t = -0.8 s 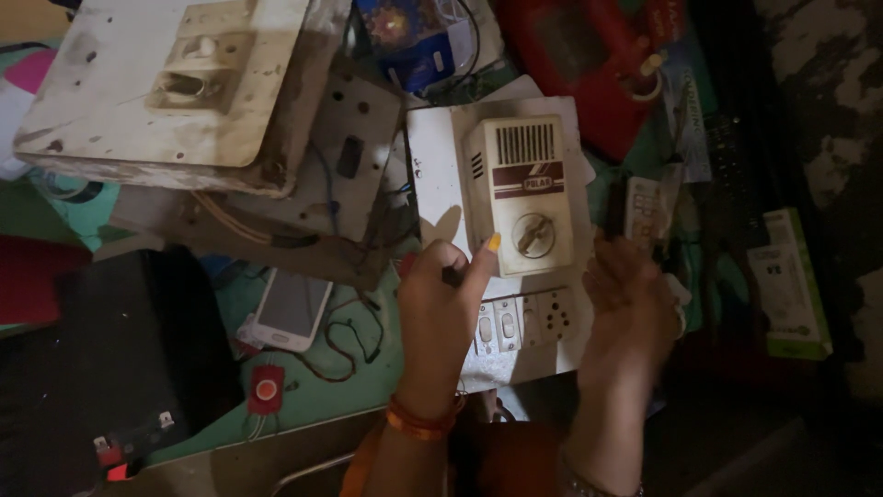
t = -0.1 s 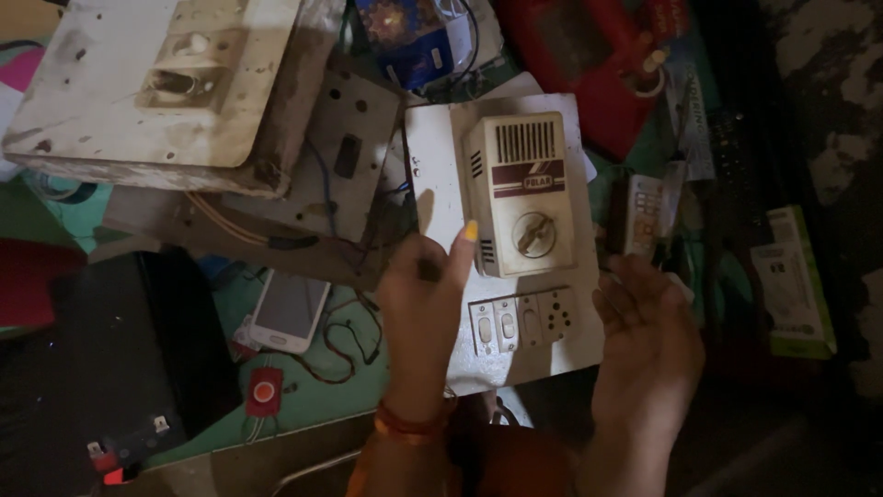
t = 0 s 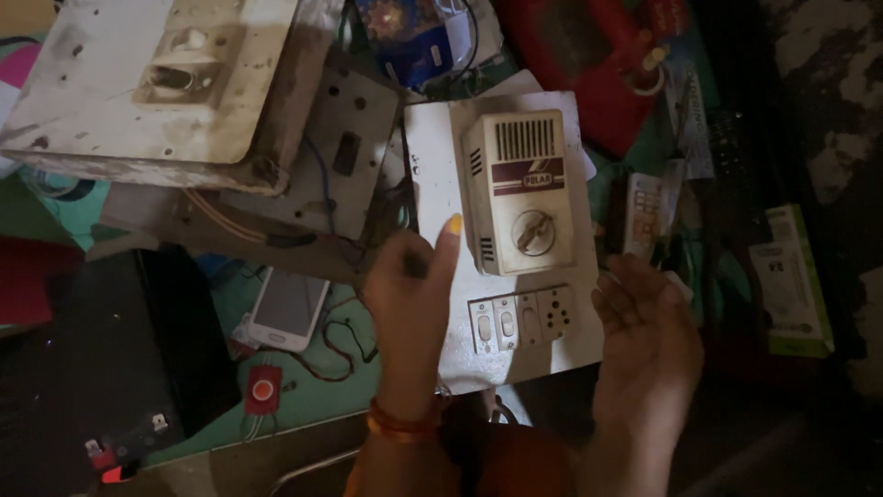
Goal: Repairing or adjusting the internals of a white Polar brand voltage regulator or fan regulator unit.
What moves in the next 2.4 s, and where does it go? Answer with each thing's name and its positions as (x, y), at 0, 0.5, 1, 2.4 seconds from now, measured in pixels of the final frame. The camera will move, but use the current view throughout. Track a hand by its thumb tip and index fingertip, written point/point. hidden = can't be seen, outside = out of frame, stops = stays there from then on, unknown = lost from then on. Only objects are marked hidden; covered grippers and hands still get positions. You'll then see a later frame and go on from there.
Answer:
left hand: (452, 235)/(435, 270) (428, 230)/(417, 265) (428, 232)/(412, 262) (440, 269)/(422, 279)
right hand: (675, 295)/(638, 260) (574, 298)/(574, 286) (446, 335)/(455, 330) (445, 334)/(455, 329)

